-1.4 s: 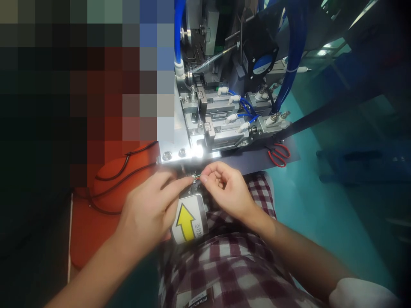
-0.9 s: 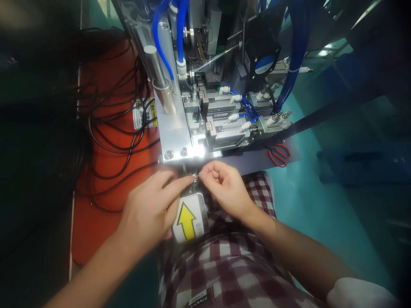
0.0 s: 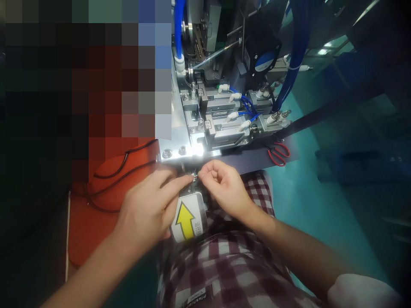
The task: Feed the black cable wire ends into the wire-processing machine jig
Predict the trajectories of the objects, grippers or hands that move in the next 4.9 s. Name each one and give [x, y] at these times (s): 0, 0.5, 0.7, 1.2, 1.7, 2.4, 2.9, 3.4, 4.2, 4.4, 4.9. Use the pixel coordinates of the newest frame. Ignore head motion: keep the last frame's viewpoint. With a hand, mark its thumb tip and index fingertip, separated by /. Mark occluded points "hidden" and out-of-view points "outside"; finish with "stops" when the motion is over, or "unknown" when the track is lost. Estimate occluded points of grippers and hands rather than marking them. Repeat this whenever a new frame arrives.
left hand: [175, 187]/[189, 179] [175, 187]/[188, 179] [176, 188]/[187, 178] [173, 188]/[187, 179] [176, 188]/[187, 180] [176, 188]/[186, 180] [171, 187]/[183, 180] [170, 186]/[184, 180] [163, 188]/[181, 179] [163, 190]/[180, 179] [158, 193]/[166, 184]
right hand: [199, 173]/[203, 180] [201, 174]/[204, 182] [207, 170]/[206, 176] [198, 175]/[199, 179] [197, 171]/[197, 176] [196, 170]/[200, 179] [197, 170]/[200, 181] [200, 170]/[201, 179] [201, 165]/[202, 180] [200, 166]/[201, 182] [196, 168]/[204, 183]

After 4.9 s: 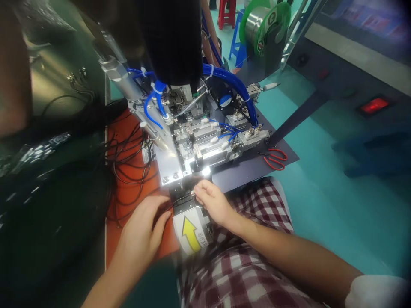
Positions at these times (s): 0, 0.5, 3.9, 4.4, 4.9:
black cable with stripped wire ends: hidden hidden hidden [179, 247] [200, 218]
left hand: [166, 211]/[172, 204] [149, 221]/[162, 209] outside [169, 265]/[174, 227] [200, 230]/[202, 226]

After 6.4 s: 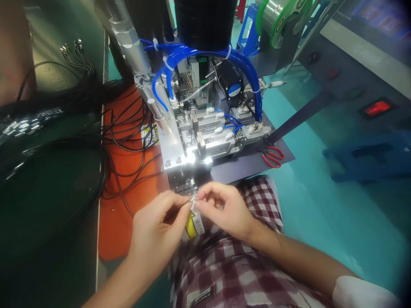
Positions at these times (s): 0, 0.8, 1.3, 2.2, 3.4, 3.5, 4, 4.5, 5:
left hand: [189, 206]/[187, 211] [185, 205]/[187, 209] [185, 206]/[185, 212] [194, 203]/[189, 205] [189, 195]/[184, 206] [191, 197]/[184, 211] [185, 197]/[188, 201] [191, 201]/[186, 202] [191, 201]/[186, 201]
right hand: [192, 206]/[197, 203] [205, 194]/[202, 193] [197, 203]/[198, 209] [192, 199]/[198, 205] [196, 200]/[199, 208] [197, 202]/[199, 209] [197, 199]/[200, 208] [194, 202]/[198, 201] [192, 199]/[199, 203]

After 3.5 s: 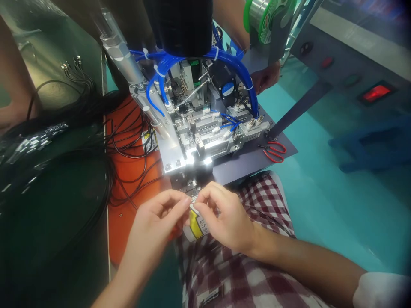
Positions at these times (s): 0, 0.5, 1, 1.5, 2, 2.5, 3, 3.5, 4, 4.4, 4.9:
black cable with stripped wire ends: [191, 202] [191, 199] [193, 199] [193, 199] [193, 202] [190, 205] [198, 213] [195, 204] [199, 205] [195, 204] [191, 198]
left hand: [192, 198]/[188, 212] [186, 198]/[190, 202] [193, 202]/[189, 203] [192, 202]/[189, 203] [192, 205]/[186, 207] [189, 206]/[182, 210] [191, 218]/[196, 217] [195, 207]/[189, 209] [196, 210]/[198, 212] [196, 209]/[194, 212] [192, 200]/[187, 204]
right hand: [198, 202]/[201, 209] [199, 200]/[202, 208] [196, 203]/[200, 201] [193, 199]/[201, 204] [194, 199]/[199, 202] [188, 203]/[195, 205] [197, 209]/[200, 209] [195, 185]/[198, 191] [197, 204]/[209, 208] [201, 201]/[208, 209] [195, 196]/[199, 202]

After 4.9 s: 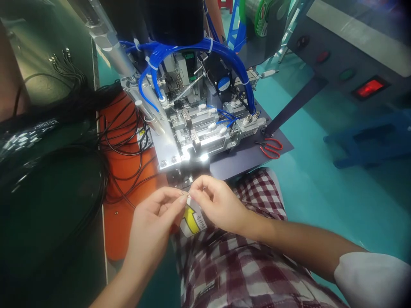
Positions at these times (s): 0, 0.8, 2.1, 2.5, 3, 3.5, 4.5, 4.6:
black cable with stripped wire ends: [187, 194] [188, 196] [191, 201] [196, 204] [187, 198] [188, 195] [183, 199] [185, 196]
left hand: [188, 197]/[183, 201] [187, 196]/[183, 199] [187, 209]/[193, 212] [191, 208]/[191, 213] [189, 199]/[182, 205] [188, 197]/[183, 201] [187, 197]/[181, 204] [190, 197]/[184, 204]
right hand: [191, 192]/[196, 199] [189, 187]/[199, 202] [201, 201]/[203, 209] [196, 202]/[203, 202] [195, 197]/[199, 203] [188, 197]/[196, 201] [188, 200]/[191, 208] [189, 198]/[194, 203]

